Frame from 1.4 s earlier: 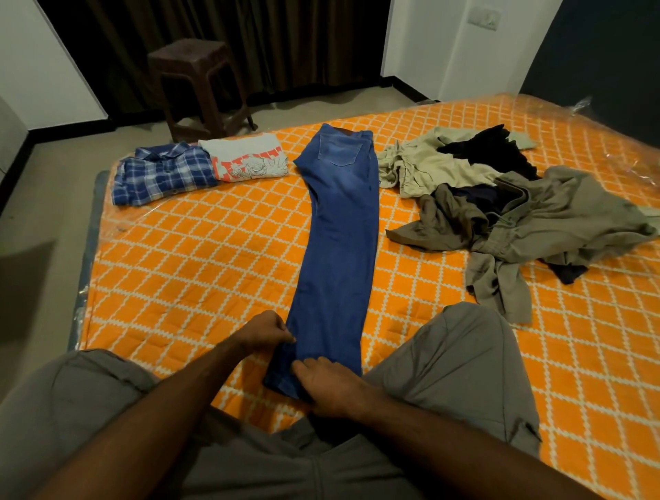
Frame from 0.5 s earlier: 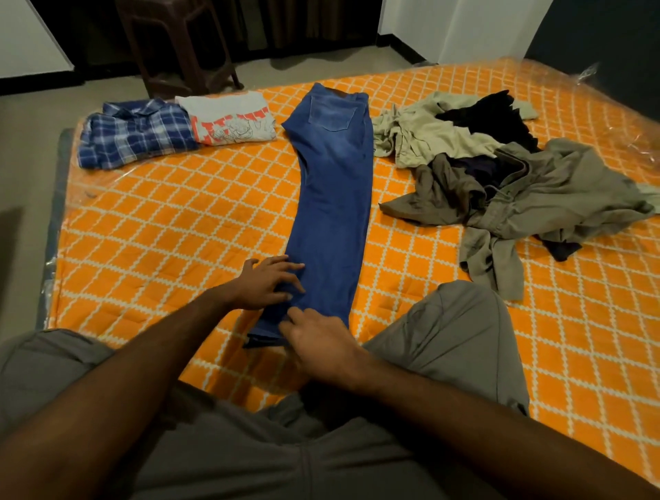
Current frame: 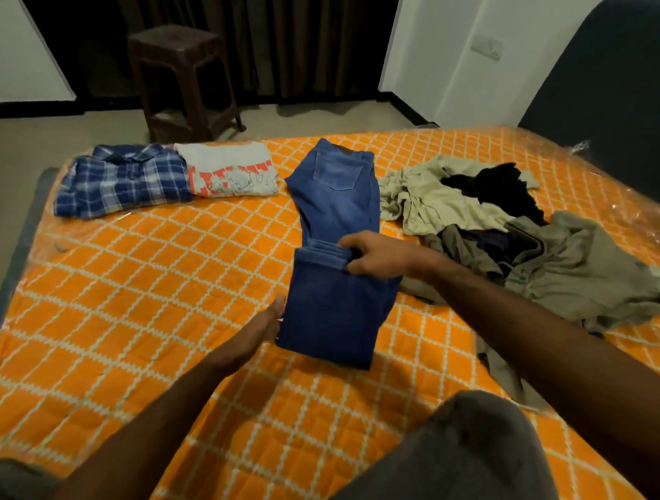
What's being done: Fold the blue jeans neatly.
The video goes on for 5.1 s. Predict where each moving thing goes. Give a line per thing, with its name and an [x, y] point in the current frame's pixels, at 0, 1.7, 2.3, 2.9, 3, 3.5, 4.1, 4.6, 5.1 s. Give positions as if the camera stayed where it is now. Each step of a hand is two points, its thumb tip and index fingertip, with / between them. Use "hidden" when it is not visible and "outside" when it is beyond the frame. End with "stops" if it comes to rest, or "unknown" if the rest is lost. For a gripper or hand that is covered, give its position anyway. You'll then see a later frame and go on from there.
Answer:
blue jeans: [338, 247] [316, 306] [315, 290] [333, 288] [331, 293] [321, 290] [253, 282] [271, 319] [326, 182]
left hand: [293, 302]/[307, 309] [269, 314]/[286, 334] [293, 321]/[298, 301] [285, 282]/[303, 287] [294, 299]/[286, 288] [297, 299]/[295, 292] [329, 297]/[333, 278] [303, 352]/[301, 309] [261, 233]/[256, 213]
right hand: [349, 269]/[342, 266] [349, 258]/[336, 242] [304, 370]/[294, 336] [352, 235]/[345, 231] [363, 206]/[356, 190] [301, 301]/[316, 268] [336, 300]/[324, 297] [305, 325]/[305, 306] [344, 163]/[344, 156]

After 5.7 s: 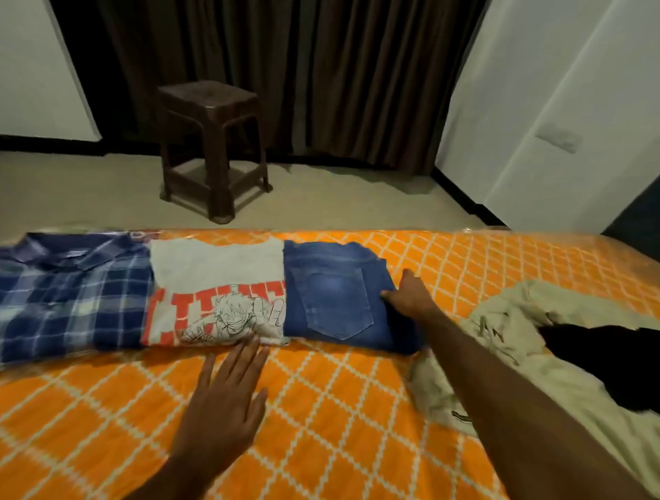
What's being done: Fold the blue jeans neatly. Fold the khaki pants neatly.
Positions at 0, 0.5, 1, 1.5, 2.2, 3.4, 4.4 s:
khaki pants: [536, 361] [536, 361] [536, 361] [603, 427] outside outside outside
left hand: [267, 387]/[264, 346] [265, 394]/[261, 352] outside/[291, 465] outside/[389, 483] unknown
right hand: [380, 293]/[397, 281] [368, 379]/[370, 336] [537, 489]/[523, 437] outside unknown

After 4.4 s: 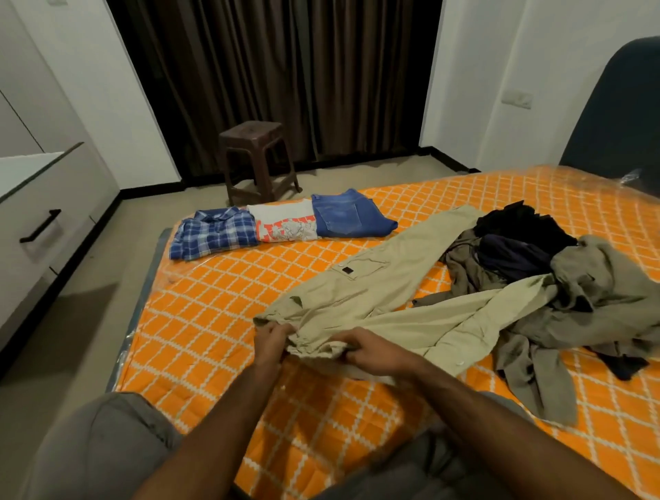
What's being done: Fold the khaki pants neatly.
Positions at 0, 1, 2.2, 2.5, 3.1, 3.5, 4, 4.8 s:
khaki pants: [387, 309] [230, 1] outside outside [377, 249] [382, 283] [380, 285] [371, 286]
left hand: [296, 334]/[287, 336] outside unknown
right hand: [349, 358]/[327, 352] outside unknown

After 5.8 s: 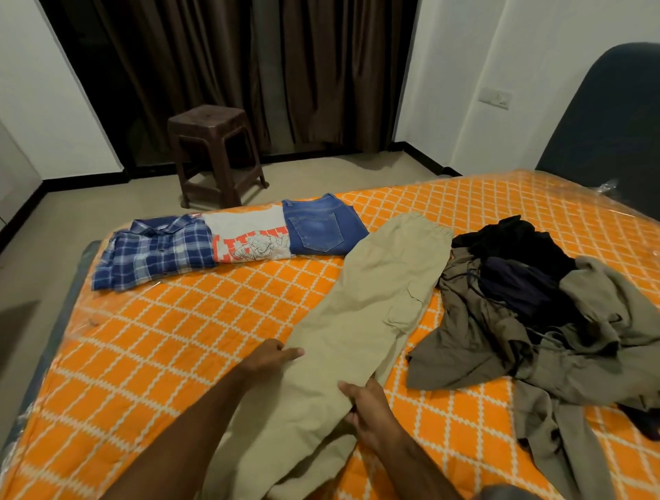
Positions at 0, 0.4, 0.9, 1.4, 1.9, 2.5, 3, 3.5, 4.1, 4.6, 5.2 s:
khaki pants: [340, 340] [335, 358] [328, 362] [324, 378] [351, 365] [364, 314] [369, 310] [347, 341] [327, 374] [346, 349] [335, 360]
left hand: [304, 353]/[290, 368] [293, 401]/[277, 397] [251, 427]/[255, 437] outside/[202, 434] [219, 435]/[227, 450] [265, 403]/[268, 368] [287, 377]/[314, 351] [239, 419]/[246, 423] [287, 333]/[312, 287] [287, 433]/[315, 366] [304, 370]/[286, 344]
right hand: [338, 381]/[345, 366] [328, 434]/[332, 413] [310, 437]/[311, 433] outside/[254, 488] outside/[232, 434] [363, 323]/[389, 299] [321, 408]/[320, 361] [287, 464]/[279, 446] [376, 348]/[374, 314] [288, 449]/[316, 383] [353, 339]/[356, 335]

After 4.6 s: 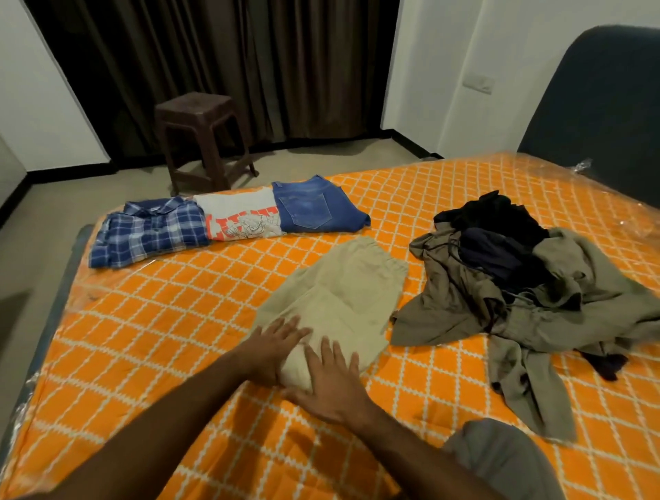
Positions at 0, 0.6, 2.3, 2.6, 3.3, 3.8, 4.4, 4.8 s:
khaki pants: [335, 307] [325, 317] [327, 343] [340, 339] [295, 295] [318, 353] [326, 190] [314, 181]
left hand: [283, 385]/[308, 326] [297, 325]/[280, 307] [296, 335]/[294, 326] [309, 320]/[282, 318] [339, 271]/[330, 277] [293, 349]/[262, 347] [303, 190]/[297, 192] [289, 183]/[266, 176]
right hand: [284, 386]/[308, 339] [342, 299]/[345, 297] [374, 322]/[374, 303] [311, 363]/[325, 321] [359, 238]/[323, 247] [348, 330]/[349, 344] [348, 194]/[359, 182] [333, 168]/[351, 161]

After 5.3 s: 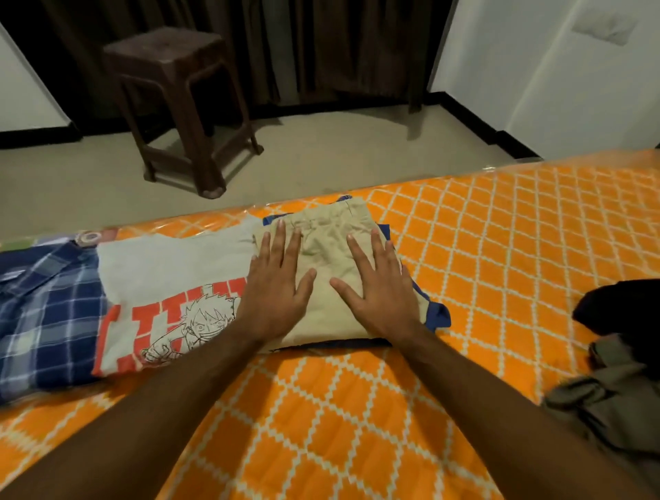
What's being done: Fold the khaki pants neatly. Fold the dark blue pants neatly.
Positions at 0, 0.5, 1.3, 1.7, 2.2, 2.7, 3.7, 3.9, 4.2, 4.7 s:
khaki pants: [328, 273] [351, 304] stops
left hand: [311, 269]/[295, 229] [362, 415]/[340, 363] outside outside unknown
right hand: [334, 280]/[354, 236] [516, 451]/[530, 383] outside outside unknown

